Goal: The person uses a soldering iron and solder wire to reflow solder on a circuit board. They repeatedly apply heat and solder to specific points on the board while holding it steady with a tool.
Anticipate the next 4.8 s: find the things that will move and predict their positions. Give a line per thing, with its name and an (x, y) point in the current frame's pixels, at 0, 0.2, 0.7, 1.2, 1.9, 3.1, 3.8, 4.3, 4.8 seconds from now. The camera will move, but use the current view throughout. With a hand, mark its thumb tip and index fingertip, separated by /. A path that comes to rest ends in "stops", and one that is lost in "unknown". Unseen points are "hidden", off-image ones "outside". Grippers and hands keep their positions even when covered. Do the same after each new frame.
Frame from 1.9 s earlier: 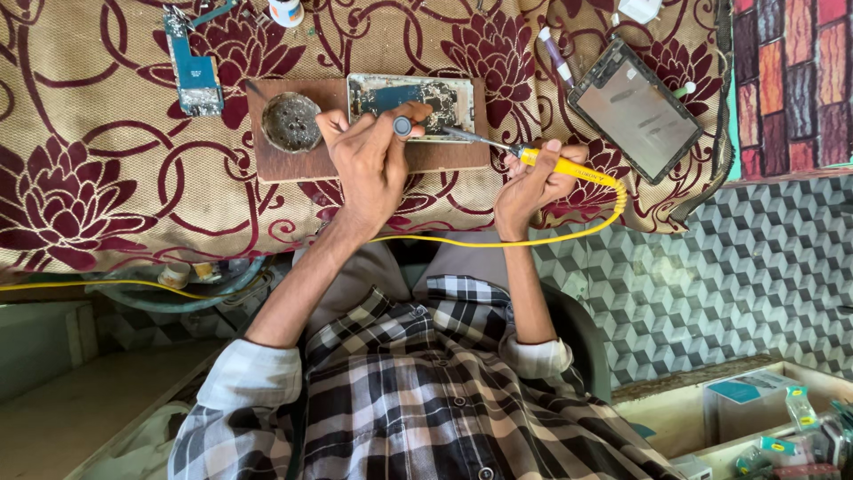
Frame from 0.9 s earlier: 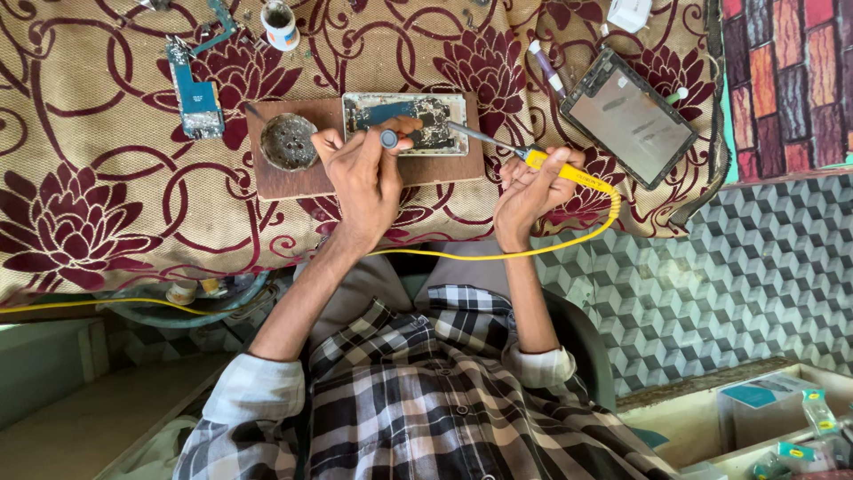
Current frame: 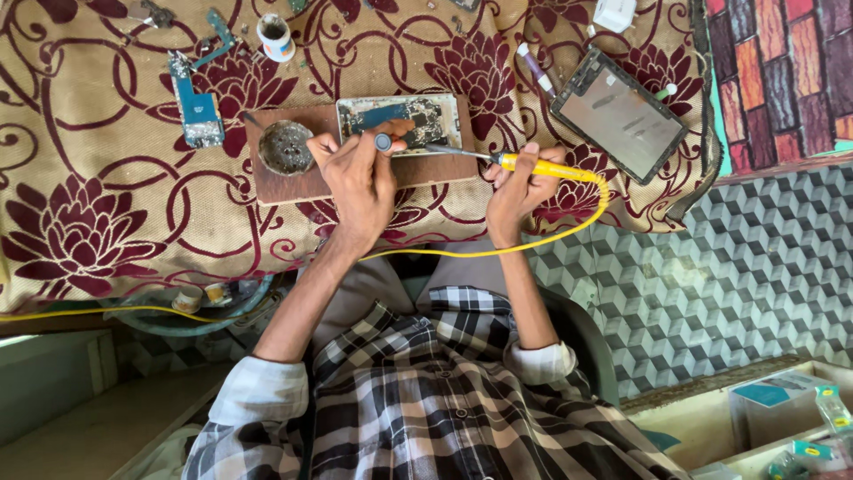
yellow soldering iron: (514, 163) (505, 164) (511, 166) (516, 168) (517, 162) (533, 155) (565, 151) (534, 165) (545, 166)
small orange and grey screwdriver: (385, 141) (383, 143) (383, 141) (383, 136) (375, 136) (378, 130) (401, 128) (379, 144) (382, 161)
left hand: (383, 143)/(393, 142) (381, 139)/(391, 141) (384, 139)/(394, 139) (382, 142)/(394, 139) (380, 140)/(394, 133) (379, 139)/(381, 137) (397, 143)/(394, 143) (382, 161)/(393, 152) (386, 170)/(395, 162)
right hand: (532, 146)/(529, 160) (521, 147)/(519, 163) (532, 155)/(522, 167) (536, 156)/(527, 166) (535, 149)/(526, 159) (553, 160)/(546, 151) (580, 157)/(567, 151) (539, 168)/(543, 160) (550, 171)/(539, 162)

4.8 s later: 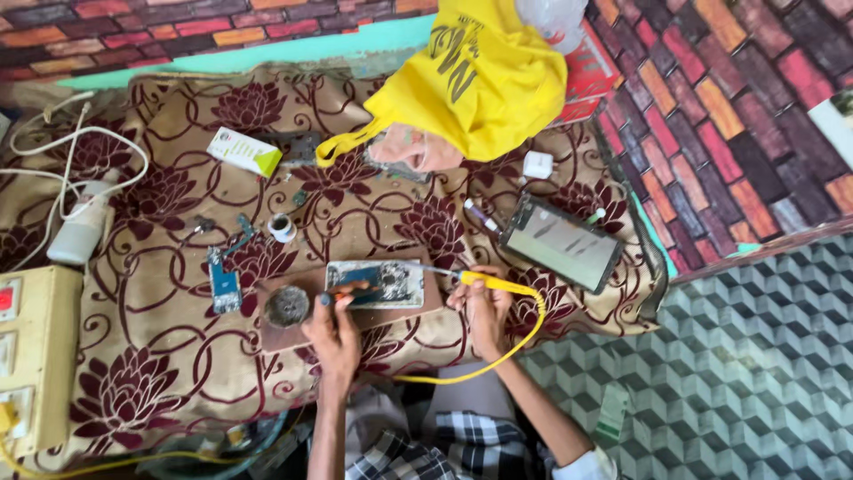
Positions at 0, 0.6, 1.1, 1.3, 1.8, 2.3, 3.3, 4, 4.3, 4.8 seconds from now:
yellow soldering iron: (475, 279) (474, 276) (471, 279) (464, 284) (458, 275) (457, 271) (464, 271) (463, 275) (460, 278) (456, 271)
small orange and grey screwdriver: (336, 295) (335, 304) (336, 302) (342, 307) (349, 298) (366, 306) (286, 304) (249, 298) (305, 285) (335, 276)
blue phone circuit board: (375, 281) (375, 281) (375, 281) (375, 281) (375, 281) (359, 274) stops
white phone chassis: (376, 284) (376, 284) (376, 284) (376, 284) (376, 284) (361, 276) stops
left hand: (340, 301)/(346, 293) (341, 303)/(350, 299) (336, 304)/(346, 302) (338, 303)/(350, 295) (342, 299)/(350, 296) (355, 307)/(358, 309) (283, 305)/(294, 312) (253, 299)/(263, 294) (300, 292)/(311, 285) (333, 287)/(340, 279)
right hand: (477, 282)/(471, 276) (476, 274)/(471, 264) (480, 269)/(478, 277) (470, 273)/(468, 282) (461, 267)/(460, 277) (460, 265)/(460, 274) (471, 262)/(466, 269) (471, 265)/(465, 272) (465, 268)/(461, 277) (459, 264)/(458, 276)

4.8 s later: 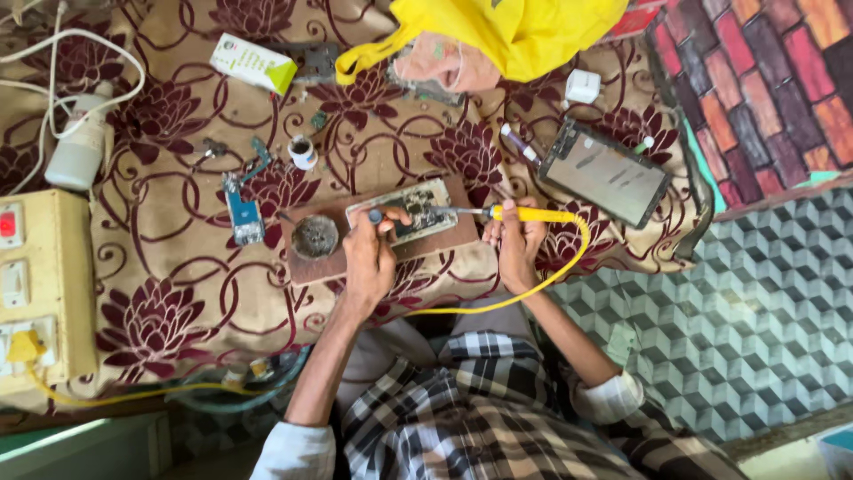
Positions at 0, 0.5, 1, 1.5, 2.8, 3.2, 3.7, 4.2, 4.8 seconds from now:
yellow soldering iron: (504, 213) (502, 219) (498, 214) (467, 161) (451, 152) (449, 139) (459, 149) (471, 162) (513, 220)
small orange and grey screwdriver: (381, 215) (379, 213) (392, 217) (391, 213) (378, 205) (373, 196) (375, 204) stops
right hand: (508, 205)/(505, 218) (512, 209)/(506, 218) (504, 203)/(500, 215) (454, 155)/(466, 168) (436, 150)/(453, 163) (432, 147)/(452, 151) (443, 149)/(451, 161) (460, 155)/(466, 169) (525, 211)/(521, 213)

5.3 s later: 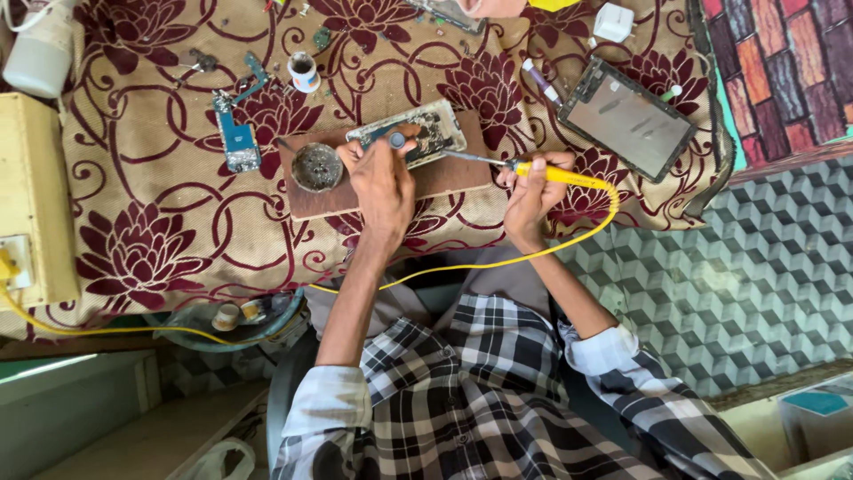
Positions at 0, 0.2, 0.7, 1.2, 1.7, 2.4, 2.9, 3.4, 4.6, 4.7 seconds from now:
yellow soldering iron: (529, 169) (533, 170) (547, 164) stops
small orange and grey screwdriver: (397, 139) (365, 136) (392, 132) (404, 142) (414, 136) (375, 158) (399, 198) (397, 193) (382, 151) (394, 143)
blue phone circuit board: (407, 136) (411, 141) (416, 132) (426, 149) (429, 176) (412, 158) (422, 157) (422, 153) (435, 150) (435, 148)
white phone chassis: (407, 137) (410, 144) (410, 144) (410, 144) (425, 178) (429, 175) (428, 175) (421, 171) (426, 176) (426, 176)
left hand: (390, 147)/(398, 145) (373, 135)/(385, 136) (416, 145)/(393, 127) (419, 167)/(399, 132) (426, 145)/(399, 134) (394, 159)/(379, 174) (420, 214)/(386, 181) (416, 203)/(377, 177) (374, 145)/(394, 136) (394, 145)/(406, 139)
right hand: (541, 160)/(541, 161) (545, 162)/(542, 163) (563, 158)/(552, 160) (570, 156)/(555, 156) (573, 156)/(558, 156) (572, 158)/(560, 156) (570, 153)/(558, 153) stops

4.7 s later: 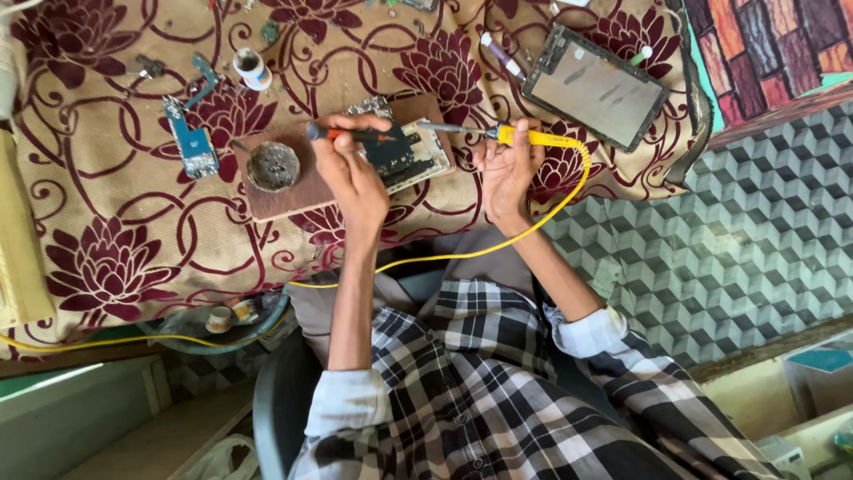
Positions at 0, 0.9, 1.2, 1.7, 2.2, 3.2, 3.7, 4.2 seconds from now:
small orange and grey screwdriver: (337, 133) (349, 154) (345, 157) (339, 182) stops
left hand: (334, 136)/(351, 128) (355, 151)/(365, 154) (352, 154)/(364, 155) (352, 173)/(356, 176) (352, 175)/(357, 172) (354, 175)/(360, 179) (354, 179)/(359, 187) (354, 176)/(360, 187)

